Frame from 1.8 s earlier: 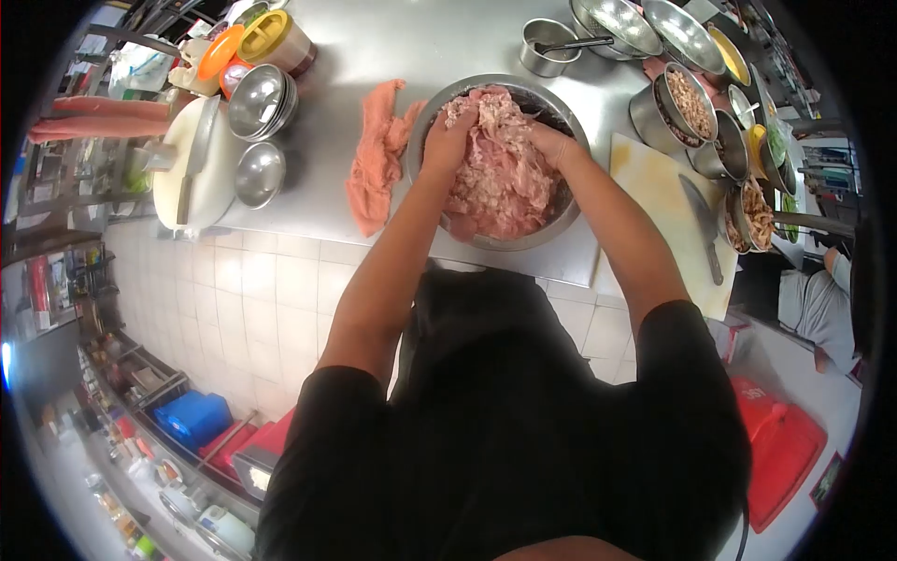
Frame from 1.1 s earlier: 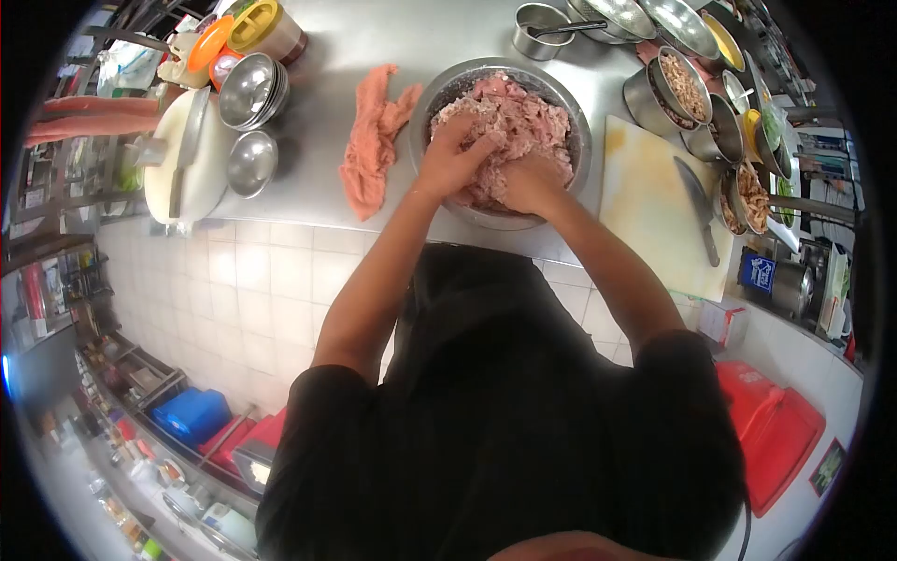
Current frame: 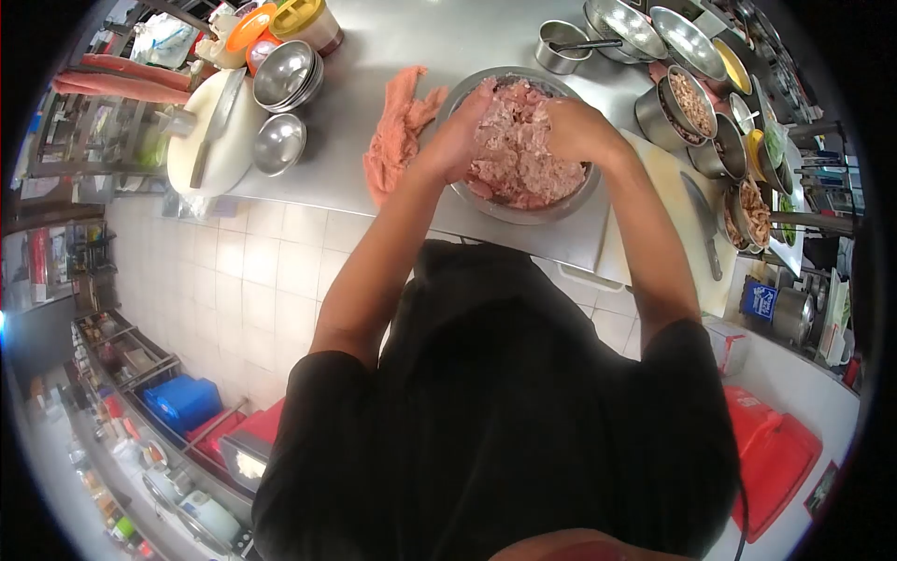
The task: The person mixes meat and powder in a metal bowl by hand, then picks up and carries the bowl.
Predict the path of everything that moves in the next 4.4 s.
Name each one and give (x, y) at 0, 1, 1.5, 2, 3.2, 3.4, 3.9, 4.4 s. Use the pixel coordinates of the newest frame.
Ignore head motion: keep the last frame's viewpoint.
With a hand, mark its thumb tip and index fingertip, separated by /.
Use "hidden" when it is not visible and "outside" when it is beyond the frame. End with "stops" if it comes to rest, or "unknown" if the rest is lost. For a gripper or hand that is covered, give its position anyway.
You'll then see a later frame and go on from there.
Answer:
left hand: (486, 88)/(491, 84) (451, 108)/(443, 83) (450, 116)/(440, 90) (453, 119)/(443, 103) (458, 124)/(446, 108) (452, 145)/(438, 125) (446, 150)/(437, 137) (450, 126)/(442, 107)
right hand: (550, 136)/(541, 124) (542, 97)/(537, 92) (483, 156)/(474, 144) (543, 116)/(534, 108) (517, 165)/(534, 161) (524, 153)/(527, 148) (516, 174)/(517, 169) (560, 156)/(562, 153)

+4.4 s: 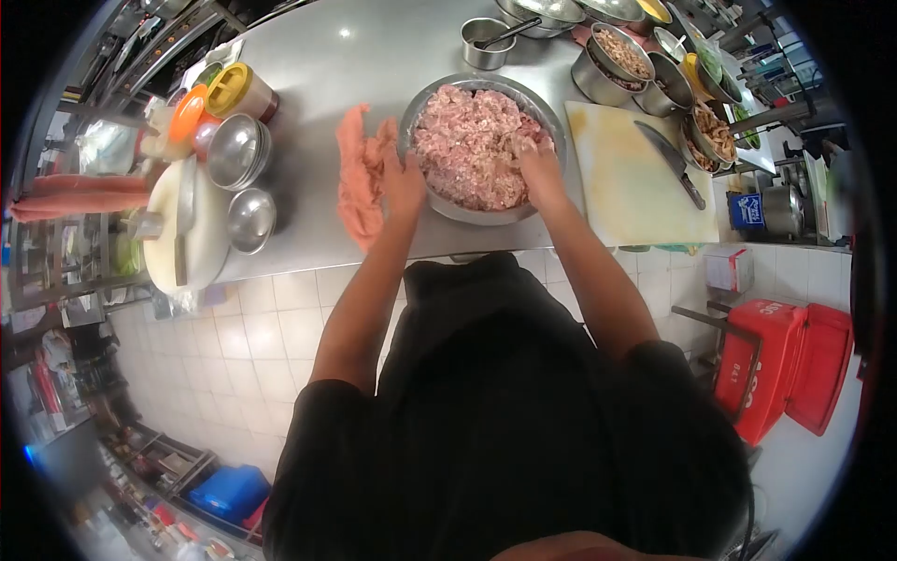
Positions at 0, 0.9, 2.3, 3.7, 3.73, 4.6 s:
left hand: (410, 154)/(397, 137) (409, 149)/(397, 137) (409, 154)/(400, 148) (411, 160)/(402, 155) (411, 160)/(402, 155) (436, 182)/(429, 175)
right hand: (521, 148)/(521, 144) (485, 170)/(486, 161) (457, 114)/(455, 112) (472, 195)/(470, 186) (477, 194)/(473, 185) (527, 171)/(525, 158)

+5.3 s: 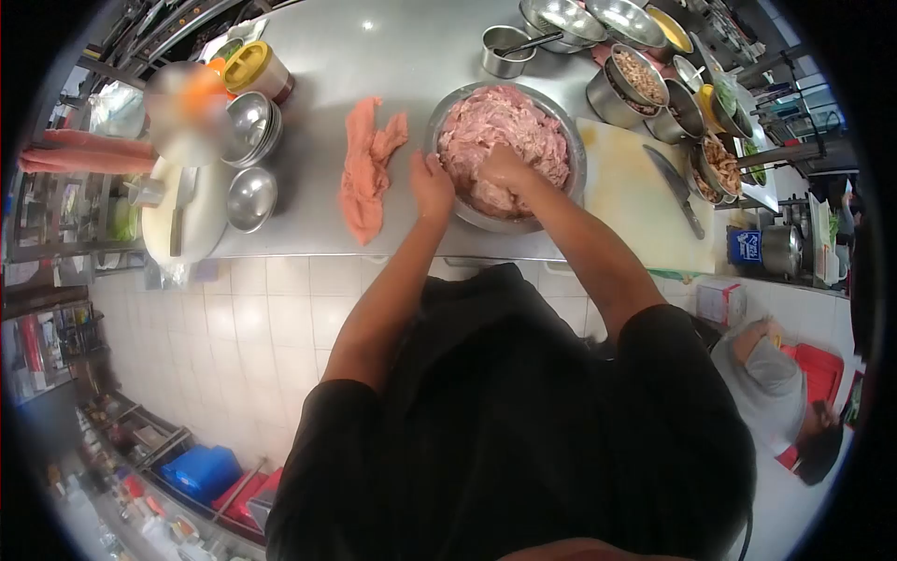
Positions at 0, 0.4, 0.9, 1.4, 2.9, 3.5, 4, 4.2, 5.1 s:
mass of raw pink meat: (503, 146) (498, 156) (499, 155) (482, 151) (504, 158) (507, 170) (508, 170) (506, 166) (514, 166)
right hand: (486, 170)/(491, 167) (500, 139)/(487, 124) (521, 129)/(525, 117) (482, 179)/(475, 162) (511, 172)/(515, 167) (466, 136)/(477, 130) (529, 194)/(517, 183) (526, 155)/(515, 151) (527, 163)/(515, 162)

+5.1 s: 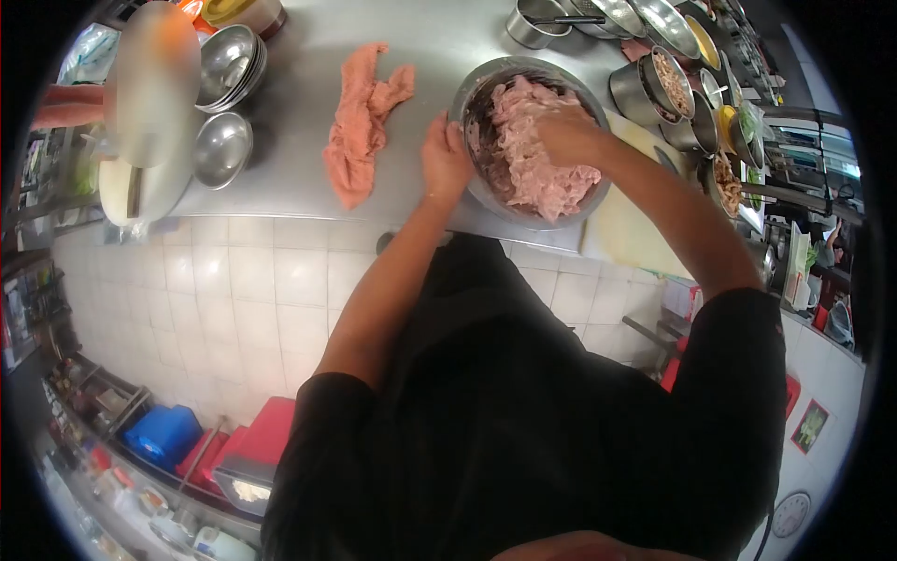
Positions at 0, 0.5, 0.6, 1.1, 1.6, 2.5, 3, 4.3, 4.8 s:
mass of raw pink meat: (540, 150) (524, 140) (515, 133) (521, 132) (518, 124) (518, 124) (516, 114) (524, 128) (527, 132)
left hand: (454, 126)/(447, 114) (456, 124)/(448, 111) (458, 129)/(448, 115) (445, 113)/(437, 104) (444, 106)/(444, 101) (451, 111)/(440, 102) stops
right hand: (555, 151)/(540, 146) (539, 158)/(561, 117) (535, 138)/(554, 110) (547, 166)/(557, 125) (556, 129)/(550, 112) (566, 114)/(570, 111) (487, 140)/(494, 119) (511, 166)/(511, 150) (514, 81)/(508, 76)

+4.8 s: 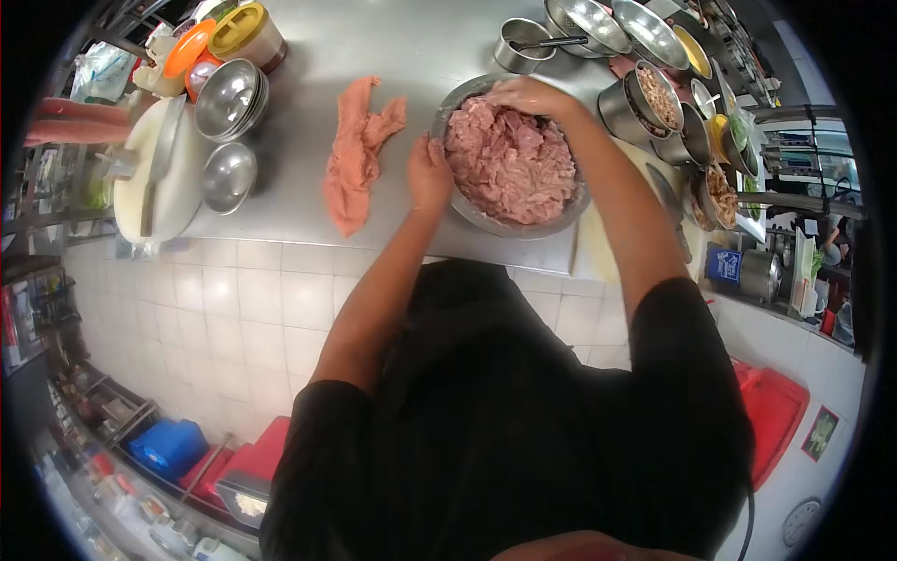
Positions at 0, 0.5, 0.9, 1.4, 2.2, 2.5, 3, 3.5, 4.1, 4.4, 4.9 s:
mass of raw pink meat: (510, 158) (512, 158) (515, 161) (517, 178) (517, 161) (510, 149) (516, 147) (510, 151) (520, 149) (518, 161) (520, 167)
left hand: (436, 142)/(429, 134) (437, 145)/(429, 134) (437, 147)/(432, 139) (437, 151)/(429, 141) (448, 126)/(442, 117) (443, 131)/(439, 124) (444, 134)/(435, 125) (441, 136)/(436, 129) (442, 137)/(433, 127) (443, 140)/(434, 132) (440, 143)/(436, 136)
right hand: (495, 110)/(490, 104) (525, 187)/(517, 177) (516, 111)/(515, 110) (505, 176)/(498, 159) (563, 140)/(555, 141) (520, 138)/(524, 125) (519, 182)/(513, 167) (510, 104)/(505, 94) (503, 185)/(499, 183) (531, 128)/(533, 122) (487, 186)/(491, 170)

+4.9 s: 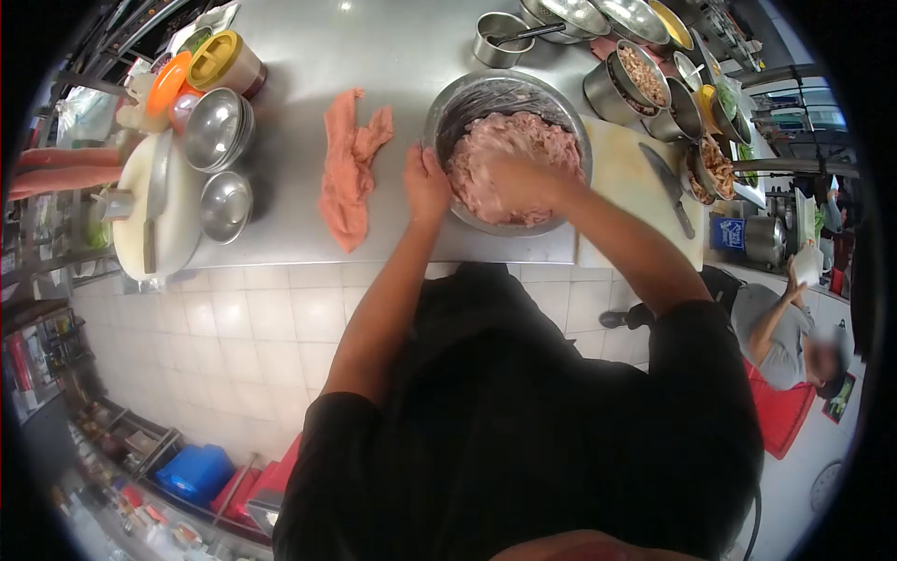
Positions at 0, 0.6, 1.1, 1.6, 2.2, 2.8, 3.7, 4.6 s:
mass of raw pink meat: (512, 165) (513, 158) (501, 148) (504, 151) (497, 144) (505, 145) (502, 139) (491, 160)
right hand: (481, 189)/(484, 172) (544, 172)/(549, 160) (489, 159)/(498, 142) (523, 183)/(524, 167) (494, 141)/(497, 131) (539, 123)/(539, 110) (494, 173)/(489, 164) (444, 133)/(449, 129)

